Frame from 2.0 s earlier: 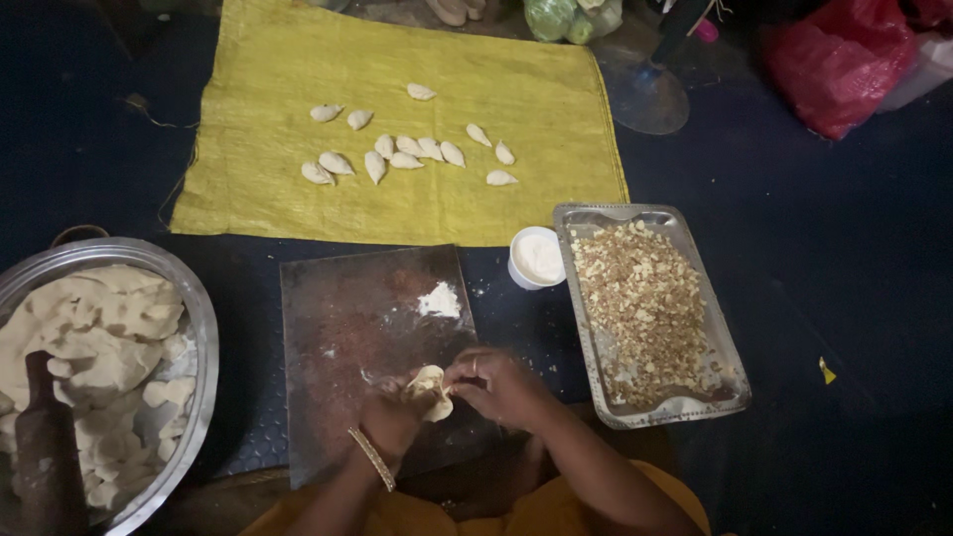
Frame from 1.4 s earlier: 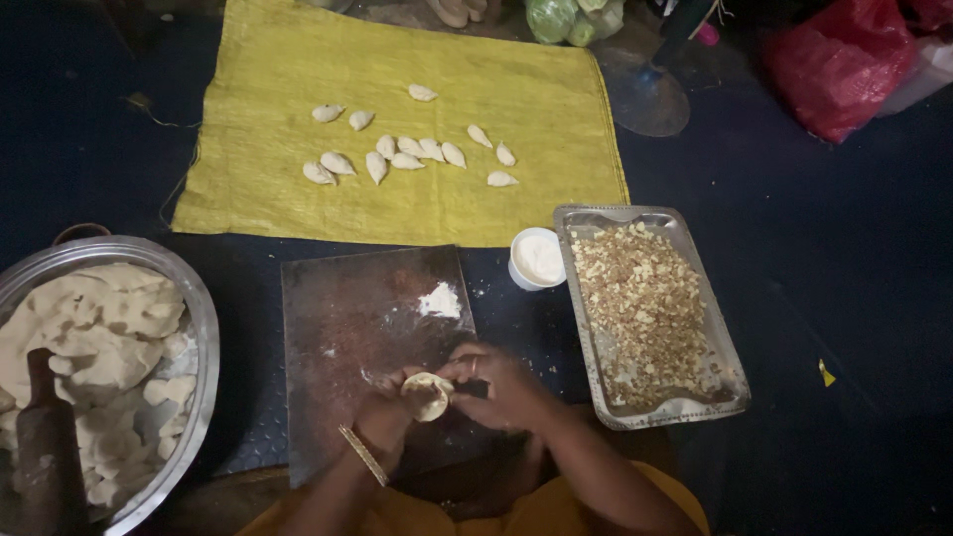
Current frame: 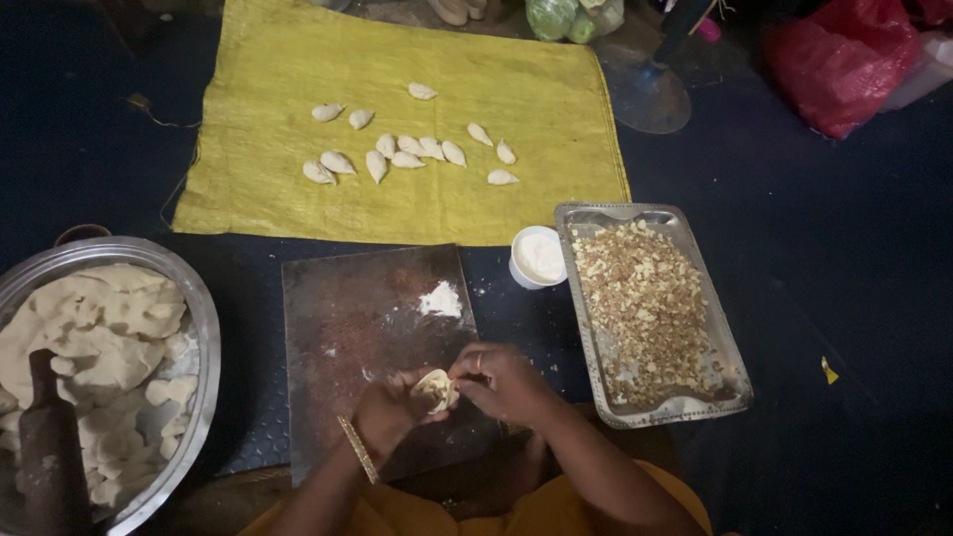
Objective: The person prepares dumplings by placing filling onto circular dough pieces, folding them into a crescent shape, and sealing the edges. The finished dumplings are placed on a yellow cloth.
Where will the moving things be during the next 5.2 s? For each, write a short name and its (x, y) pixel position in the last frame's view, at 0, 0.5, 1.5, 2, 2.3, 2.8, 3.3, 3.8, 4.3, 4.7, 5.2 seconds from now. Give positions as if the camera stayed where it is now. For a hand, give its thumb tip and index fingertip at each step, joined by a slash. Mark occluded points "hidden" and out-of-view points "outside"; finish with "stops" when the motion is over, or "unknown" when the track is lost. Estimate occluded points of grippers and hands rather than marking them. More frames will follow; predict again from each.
filled dough dumpling: (435, 390) (431, 388) (432, 396) (436, 396) (434, 392) (436, 398) (441, 395) (440, 395) (444, 371) (443, 364) (446, 371)
left hand: (436, 395)/(438, 387) (436, 390)/(434, 379) (436, 393)/(434, 378) (432, 390)/(435, 387) (430, 392)/(432, 380) (434, 399)/(435, 386) (432, 389)/(434, 385) (433, 389)/(437, 388) (432, 381)/(436, 375) (428, 371)/(445, 371) (436, 385)/(446, 369)
right hand: (456, 387)/(452, 380) (451, 384)/(447, 372) (452, 404)/(441, 389) (451, 393)/(448, 389) (450, 388)/(446, 383) (445, 399)/(444, 391) (448, 396)/(449, 391) (449, 397)/(448, 391) (458, 372)/(460, 367) stops

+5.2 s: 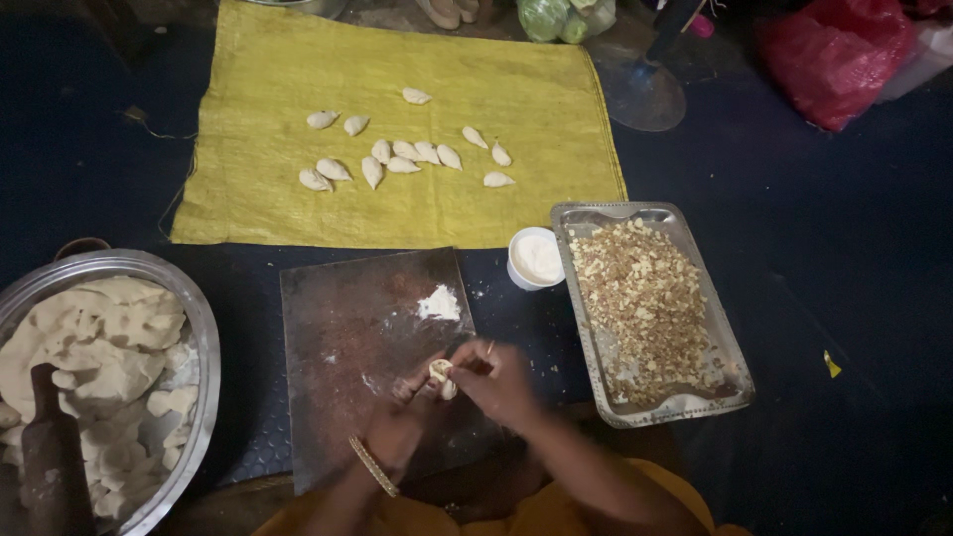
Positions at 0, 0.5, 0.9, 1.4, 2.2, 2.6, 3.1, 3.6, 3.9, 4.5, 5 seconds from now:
filled dough dumpling: (442, 377) (440, 373) (442, 379) (445, 380) (441, 380) (451, 391) (446, 412) (452, 409) (453, 413) (450, 397) (446, 384)
left hand: (432, 392)/(443, 375) (432, 386)/(441, 372) (440, 390)/(450, 375) (439, 399)/(442, 375) (472, 426)/(439, 347) (470, 414)/(470, 391) (437, 378)/(470, 398) (453, 399)/(474, 391) (456, 401)/(472, 396) (393, 370)/(452, 353) (372, 362)/(450, 352)
right hand: (451, 372)/(451, 370) (454, 375)/(448, 373) (449, 378)/(453, 378) (453, 372)/(448, 367) (445, 377)/(442, 368) (455, 368)/(452, 366) (455, 375)/(447, 375) (458, 368)/(459, 374) (452, 368)/(466, 380) (397, 423)/(407, 336) (524, 305)/(494, 287)

